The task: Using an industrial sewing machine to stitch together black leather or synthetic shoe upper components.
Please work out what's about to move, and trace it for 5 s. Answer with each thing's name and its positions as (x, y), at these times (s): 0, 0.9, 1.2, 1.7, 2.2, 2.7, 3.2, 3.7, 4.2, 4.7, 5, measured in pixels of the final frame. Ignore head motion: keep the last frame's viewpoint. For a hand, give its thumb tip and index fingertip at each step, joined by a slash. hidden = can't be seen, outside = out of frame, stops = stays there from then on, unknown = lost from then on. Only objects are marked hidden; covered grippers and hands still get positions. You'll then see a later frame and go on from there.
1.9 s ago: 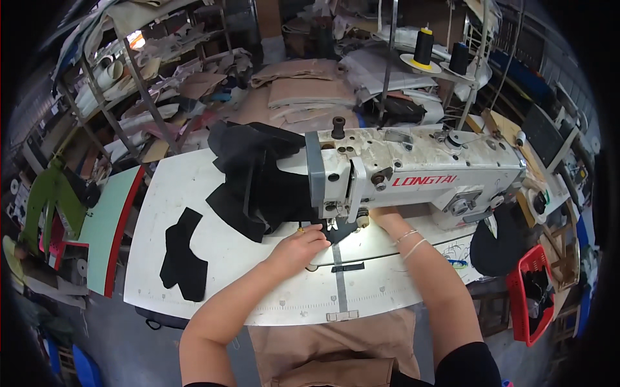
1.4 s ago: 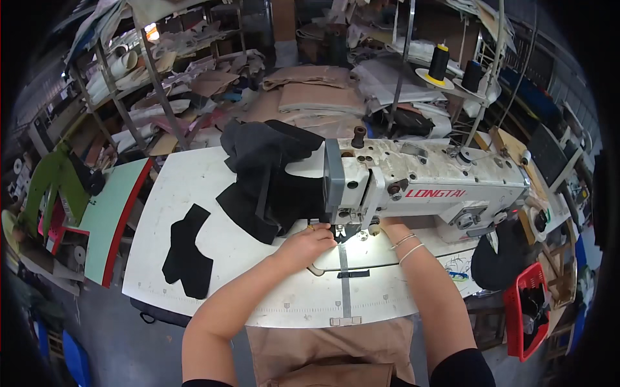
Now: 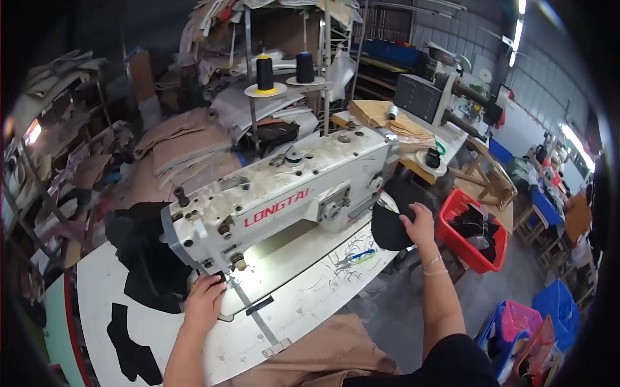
large curved black shoe upper: (392, 223) (423, 199) (462, 176) (366, 308) (311, 384) outside (276, 348) (276, 325) (278, 317) (272, 319) (270, 322)
small black curved panel: (136, 356) (136, 356) (136, 356) (136, 356) (136, 356) (136, 356) (138, 352) outside (240, 337) (252, 334) (255, 334)
small black curved panel: hidden hidden hidden hidden hidden hidden hidden (177, 384) (208, 360) outside (207, 386)
left hand: (221, 293)/(226, 287) (405, 264)/(410, 242) (417, 259)/(406, 239) (341, 299)/(337, 274) (285, 362)/(279, 351) (126, 322)/(118, 315) (117, 324)/(113, 320) (129, 328)/(123, 311) (225, 299)/(222, 294) (196, 359)/(165, 350) (175, 362)/(174, 364)
right hand: (403, 217)/(412, 206) (446, 183)/(438, 180) (490, 171)/(485, 167) (396, 286)/(402, 263) (287, 365)/(283, 359) outside (268, 295)/(266, 289) (255, 279)/(251, 276) (249, 279)/(253, 262) (250, 300)/(254, 293) (251, 297)/(251, 291)

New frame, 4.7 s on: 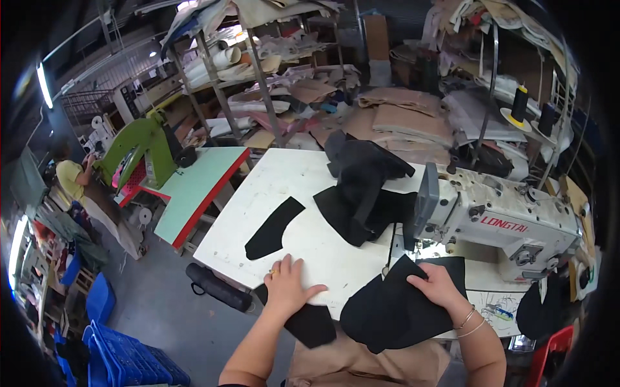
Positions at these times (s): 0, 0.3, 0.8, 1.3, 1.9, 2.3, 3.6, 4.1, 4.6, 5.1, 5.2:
large curved black shoe upper: (421, 305) (421, 305) (422, 307) (418, 315) (422, 310) (420, 305) (419, 306) (420, 304) (423, 302) (424, 293) (428, 293)
small black curved panel: (387, 305) (388, 306) (391, 308) (386, 310) (397, 289) (401, 288) (389, 290) (402, 287) (403, 286) (395, 280) (400, 279)
small black curved panel: (302, 319) (303, 312) (278, 238) (271, 241) stops
left hand: (318, 287)/(300, 261) (303, 277)/(300, 277) (311, 203)/(298, 188) (393, 281)/(399, 271) (402, 259)/(402, 252) (405, 259)/(405, 253) (402, 260)/(396, 255) (402, 254)/(397, 250) (405, 253)/(399, 247) (401, 251)/(397, 245) (407, 251)/(400, 245)
right hand: (409, 279)/(414, 276) (412, 277)/(413, 273) (415, 284)/(416, 279) (406, 298)/(407, 284) (420, 266)/(434, 262) (418, 262)/(435, 253) (417, 267)/(430, 256) (417, 263)/(431, 257) (422, 263)/(431, 257) (469, 288)/(476, 277) (511, 286)/(518, 283)

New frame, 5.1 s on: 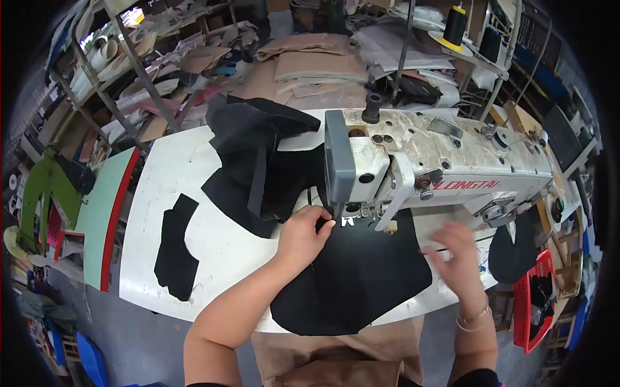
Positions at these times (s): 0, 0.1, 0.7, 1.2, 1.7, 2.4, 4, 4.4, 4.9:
large curved black shoe upper: (373, 269) (378, 267) (379, 268) (386, 258) (386, 260) (391, 254) (384, 240) (382, 241) (379, 236)
small black curved panel: (331, 266) (337, 264) (336, 264) (330, 251) (320, 251) (332, 246) (329, 228) (328, 225) (326, 212)
left hand: (332, 224)/(324, 219) (338, 222)/(328, 217) (336, 224)/(328, 218) (333, 329)/(371, 292) (326, 259)/(321, 249) (343, 299)/(354, 288) (330, 278)/(346, 263) (322, 276)/(344, 268) (330, 267)/(344, 256)
right hand: (428, 253)/(435, 240) (479, 238)/(487, 235) (477, 242)/(490, 225) (367, 336)/(361, 309) (364, 305)/(356, 293) (371, 314)/(356, 302) (368, 297)/(358, 279) (364, 300)/(351, 282) (363, 283)/(355, 268)

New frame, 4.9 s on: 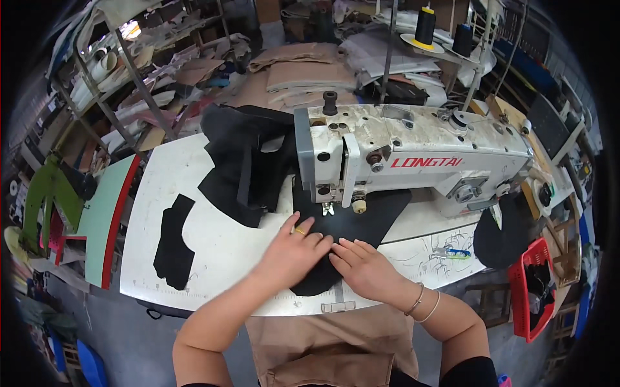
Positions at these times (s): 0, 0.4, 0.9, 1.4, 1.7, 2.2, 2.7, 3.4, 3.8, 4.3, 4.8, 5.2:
large curved black shoe upper: (356, 224) (353, 225) (351, 227) (354, 225) (354, 225) (335, 231) (328, 235) (332, 235) (333, 233) (328, 232) stops
small black curved panel: (306, 205) (306, 208) (305, 206) (307, 208) (304, 204) (301, 188) (299, 187) (298, 174) (296, 167) (293, 159) (293, 153) (293, 149)
left hand: (312, 256)/(325, 246) (311, 246)/(321, 234) (319, 239)/(322, 233) (318, 250)/(324, 244) (319, 247)/(327, 243) (317, 233)/(324, 227) (310, 228)/(320, 222) (313, 231)/(322, 225) (311, 228)/(321, 219) (313, 222)/(319, 214) stops
right hand: (345, 270)/(336, 256) (347, 273)/(337, 258) (351, 272)/(340, 258) (352, 273)/(340, 263) (352, 271)/(339, 260) (350, 252)/(337, 242) (353, 247)/(342, 238) (357, 240)/(349, 232) (357, 227)/(356, 224) (356, 241)/(344, 234) (351, 239)/(339, 230) (353, 234)/(340, 225)

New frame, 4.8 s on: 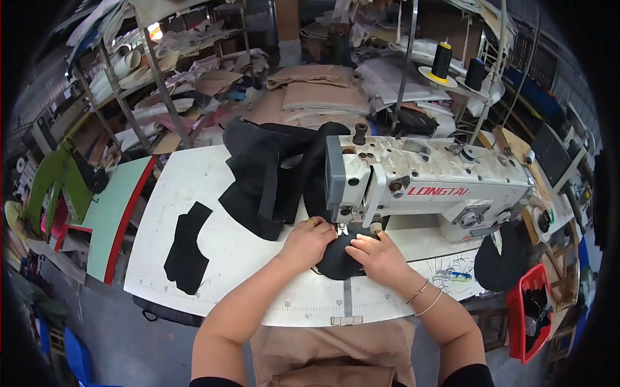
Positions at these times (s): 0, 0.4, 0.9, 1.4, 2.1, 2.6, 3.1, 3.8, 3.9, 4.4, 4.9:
chain of stitched black shoe uppers: (263, 178) (263, 178) (263, 178) (263, 178) (263, 178) (232, 193) (294, 85) hidden hidden hidden hidden
large curved black shoe upper: (337, 250) (338, 249) (339, 248) (342, 242) (313, 224) (304, 233) (314, 214) (306, 194) stops
small black curved panel: (313, 174) (313, 171) (314, 167) (310, 164) hidden hidden hidden (275, 146) stops
left hand: (325, 241)/(333, 235) (323, 238)/(331, 232) (325, 237)/(332, 231) (315, 242)/(327, 225) (335, 266)/(327, 234) (192, 213)/(158, 196) (254, 69)/(251, 45) (324, 253)/(327, 224) (320, 247)/(325, 221) (324, 244)/(329, 236) (324, 254)/(337, 241)
right hand: (361, 259)/(350, 249) (362, 255)/(351, 245) (368, 256)/(353, 244) (379, 198)/(385, 188) unknown

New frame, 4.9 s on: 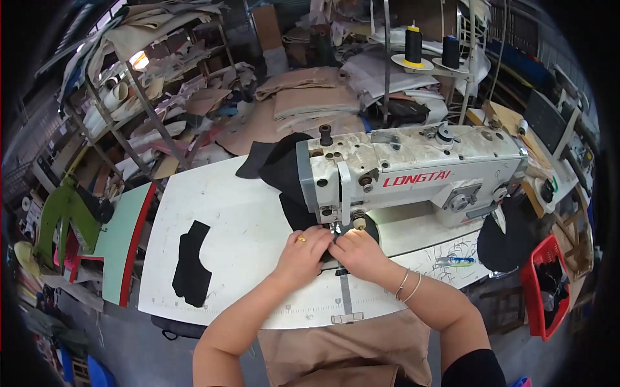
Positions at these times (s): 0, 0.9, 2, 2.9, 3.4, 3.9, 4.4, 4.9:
large curved black shoe upper: (295, 201) (295, 208) (298, 217) (295, 209) (292, 204) (291, 193) (291, 198) (298, 196)
small black curved panel: (255, 161) (254, 163) (249, 165) (245, 160) (243, 159) (229, 153) (232, 157) (241, 150)
left hand: (320, 255)/(330, 241) (328, 264)/(334, 255) (326, 268)/(334, 263) (324, 260)/(332, 252) (320, 258)/(331, 248) (321, 249)/(328, 243) (318, 247)/(324, 241) (324, 245)/(333, 235)
right hand: (340, 253)/(334, 247) (361, 254)/(354, 250) (359, 263)/(351, 261) (355, 251)/(348, 247) (358, 253)/(349, 241) (361, 201)/(364, 183) (388, 237)/(387, 222) (465, 240)/(478, 223)

